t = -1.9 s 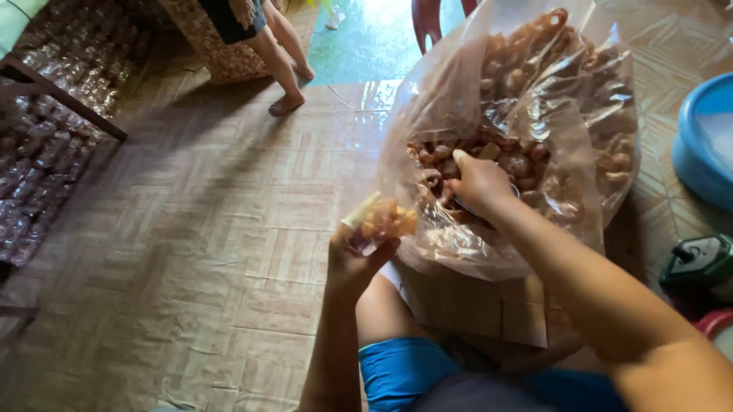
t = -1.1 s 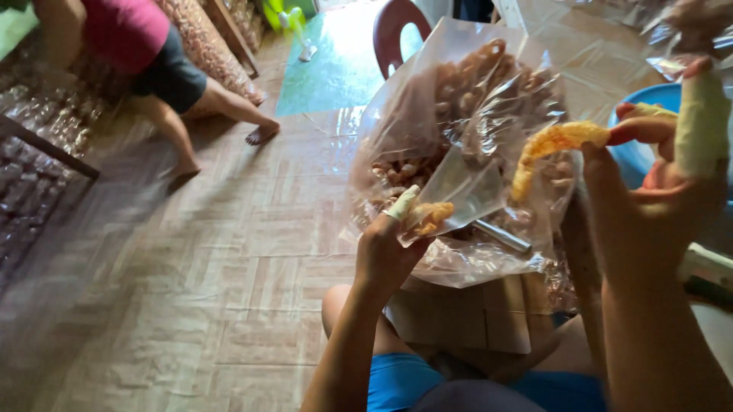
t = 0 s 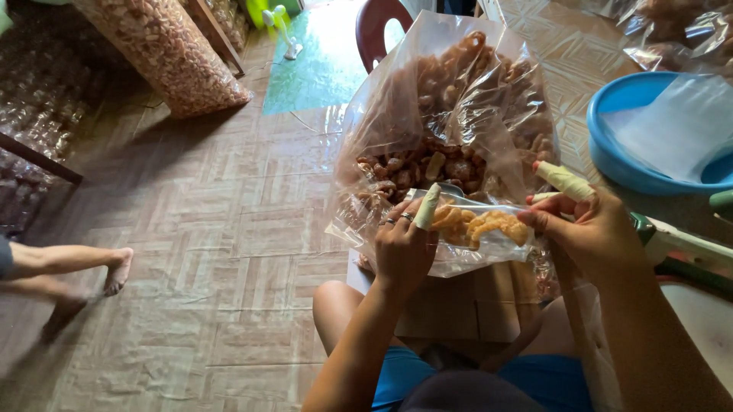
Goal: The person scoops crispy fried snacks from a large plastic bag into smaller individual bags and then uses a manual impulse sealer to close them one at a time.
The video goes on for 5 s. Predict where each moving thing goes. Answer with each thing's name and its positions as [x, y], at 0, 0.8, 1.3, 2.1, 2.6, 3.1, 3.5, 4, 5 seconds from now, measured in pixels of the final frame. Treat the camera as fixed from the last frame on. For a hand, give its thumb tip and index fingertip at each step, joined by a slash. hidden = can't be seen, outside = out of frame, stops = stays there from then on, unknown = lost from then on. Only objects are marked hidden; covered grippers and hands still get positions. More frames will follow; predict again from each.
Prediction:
small clear plastic snack bag: [481, 224] [490, 227] [500, 224] [473, 229] [479, 230] [681, 289] outside outside outside
left hand: [429, 225]/[426, 196] [456, 238]/[451, 200] [484, 248]/[479, 197] [478, 254]/[476, 218] [479, 232]/[481, 178] [654, 321]/[697, 264] outside outside [703, 244]/[706, 232]
right hand: [523, 219]/[533, 182] [536, 244]/[534, 176] [529, 240]/[557, 179] [497, 246]/[482, 220] [497, 196]/[496, 136] [732, 266]/outside outside/[710, 334] outside outside

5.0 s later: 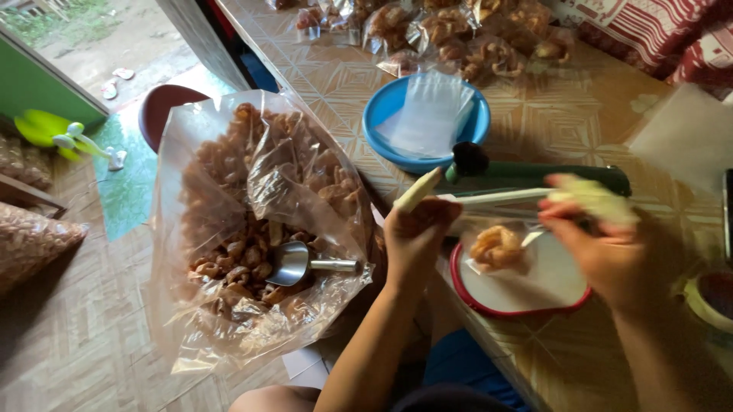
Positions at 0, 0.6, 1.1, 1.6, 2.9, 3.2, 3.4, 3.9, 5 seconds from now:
small clear plastic snack bag: [497, 238] [454, 219] [526, 248] [515, 243] [512, 238] [510, 241] [493, 272] hidden hidden
small clear plastic snack bag: hidden hidden hidden hidden hidden hidden hidden [430, 110] [251, 221]
green impulse sealer arm with black knob: [536, 176] [536, 176] [516, 183] [517, 192] [532, 183] [529, 188] [537, 174] [523, 166] [523, 166]
left hand: [455, 212]/[450, 204] [398, 200]/[381, 189] [459, 189]/[463, 179] [467, 178]/[464, 170] [489, 129]/[464, 150] [492, 126]/[469, 147] [522, 101]/[499, 123] [399, 139]/[414, 113] [219, 199]/[183, 180]
right hand: [544, 209]/[552, 216] [437, 170]/[429, 165] [521, 183]/[501, 178] [505, 178]/[496, 169] [518, 254]/[514, 212] [512, 256]/[511, 216] [500, 291]/[480, 266] [613, 74]/[566, 60] [368, 299]/[354, 277]

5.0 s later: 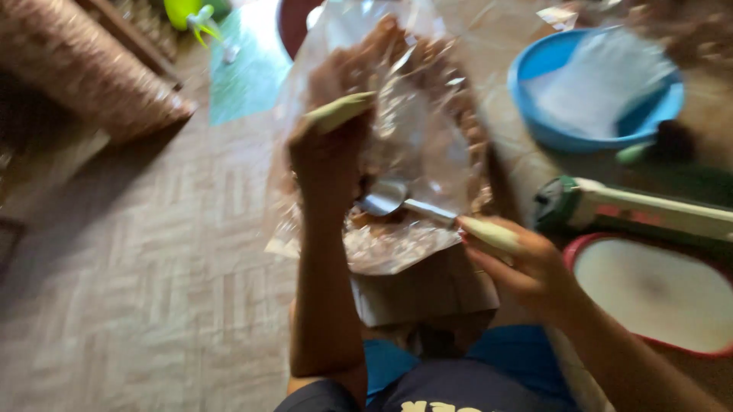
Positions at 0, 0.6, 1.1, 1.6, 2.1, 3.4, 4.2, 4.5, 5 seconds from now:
small clear plastic snack bag: [401, 137] [233, 191] [285, 180] [291, 195] [286, 192] [370, 179] [369, 190] [374, 185] [375, 184]
metal scoop: [395, 200] [417, 156] [394, 149] [383, 180] [378, 198] [429, 155] [400, 169] [394, 163] [396, 163]
left hand: [379, 103]/[355, 71] [204, 209]/[212, 190] [260, 203]/[270, 174] [271, 202]/[266, 184] [269, 200]/[254, 176] [348, 163]/[348, 155] [354, 169]/[347, 136] [359, 158]/[352, 131] [358, 157]/[352, 129]
right hand: [474, 259]/[466, 232] [435, 186]/[448, 171] [419, 179]/[417, 166] [415, 189]/[413, 185] [386, 211]/[384, 203] [456, 182]/[455, 163] [433, 181]/[436, 176] [422, 172]/[425, 162] [415, 142]/[416, 151]

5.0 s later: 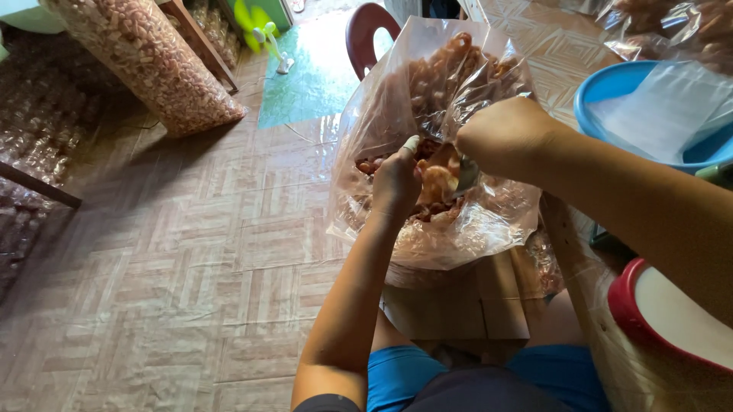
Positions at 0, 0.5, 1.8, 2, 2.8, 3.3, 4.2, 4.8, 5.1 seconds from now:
small clear plastic snack bag: [432, 190] [404, 181] [468, 215] [502, 212] [484, 254] [441, 262] [337, 286] [381, 266] [447, 272]
metal scoop: [460, 169] [463, 151] hidden hidden [443, 199] stops
round orange fried snack piece: hidden hidden hidden hidden hidden hidden [410, 168] [434, 168] [505, 228]
left hand: [419, 163]/[417, 136] [384, 167]/[380, 142] [486, 206]/[492, 146] [483, 226]/[497, 159] [418, 299]/[454, 246] [419, 293]/[426, 254] [330, 308]/[331, 276] [369, 296]/[363, 265] [427, 302]/[422, 264]
right hand: [485, 149]/[485, 157] [517, 163]/[516, 167] [485, 181]/[493, 156] [521, 183]/[574, 117] [521, 221]/[562, 166] [497, 246]/[515, 180] [405, 164]/[415, 142] [436, 164]/[441, 157] [520, 226]/[532, 175]

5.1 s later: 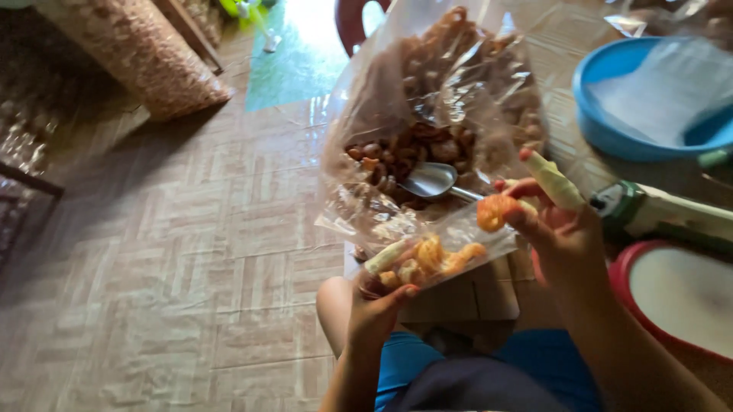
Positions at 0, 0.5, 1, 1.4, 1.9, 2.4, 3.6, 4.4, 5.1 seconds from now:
small clear plastic snack bag: [435, 259] [585, 275] [647, 288] [637, 273] [678, 263] outside outside [678, 255] [707, 256]
round orange fried snack piece: [495, 213] [614, 270] [693, 286] [672, 267] [718, 262] outside hidden hidden hidden
left hand: [415, 289]/[410, 250] [547, 299]/[553, 254] [615, 303]/[636, 259] [618, 301]/[638, 249] [588, 280]/[622, 237] [701, 290]/[726, 228] outside [621, 181]/[607, 152] [657, 194]/[656, 182]
right hand: [511, 211]/[524, 156] [652, 283]/[654, 218] [730, 335]/outside [707, 290]/outside outside outside outside outside/[715, 161] outside

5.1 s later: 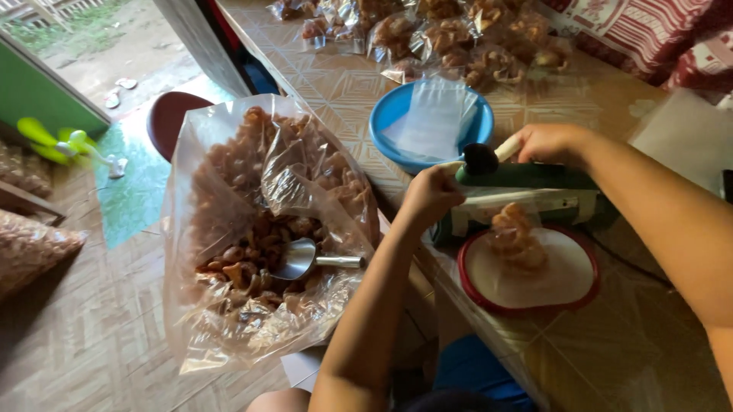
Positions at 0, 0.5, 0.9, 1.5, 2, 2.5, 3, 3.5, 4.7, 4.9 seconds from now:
small clear plastic snack bag: [512, 232] [515, 238] [511, 237] [514, 234] [518, 235] [519, 233] [517, 295] hidden hidden hidden
small clear plastic snack bag: hidden hidden hidden hidden hidden hidden [441, 119] [437, 127] [152, 265] [163, 275]
metal scoop: [302, 260] [302, 260] [302, 260] [302, 260] [302, 260] [302, 260] [302, 260] [302, 260] [290, 253] [287, 233]
green impulse sealer arm with black knob: [538, 176] [526, 191] [530, 190] [529, 176] [529, 160] [534, 168] [536, 155] [536, 155] hidden hidden
left hand: [463, 199]/[458, 190] [467, 189]/[471, 177] [476, 169]/[476, 161] [514, 138]/[492, 145] [509, 122]/[497, 140] [531, 126]/[505, 156] [427, 128]/[446, 109] [430, 164]/[435, 162] [125, 262]/[114, 251] [136, 274]/[128, 267]
right hand: [517, 181]/[508, 176] [512, 183]/[490, 173] [506, 168]/[508, 164] [548, 153]/[550, 141] [528, 249]/[517, 211] [514, 249]/[512, 212] [563, 296]/[523, 281] [593, 167]/[582, 126] [328, 245]/[331, 248] [323, 235]/[322, 229]

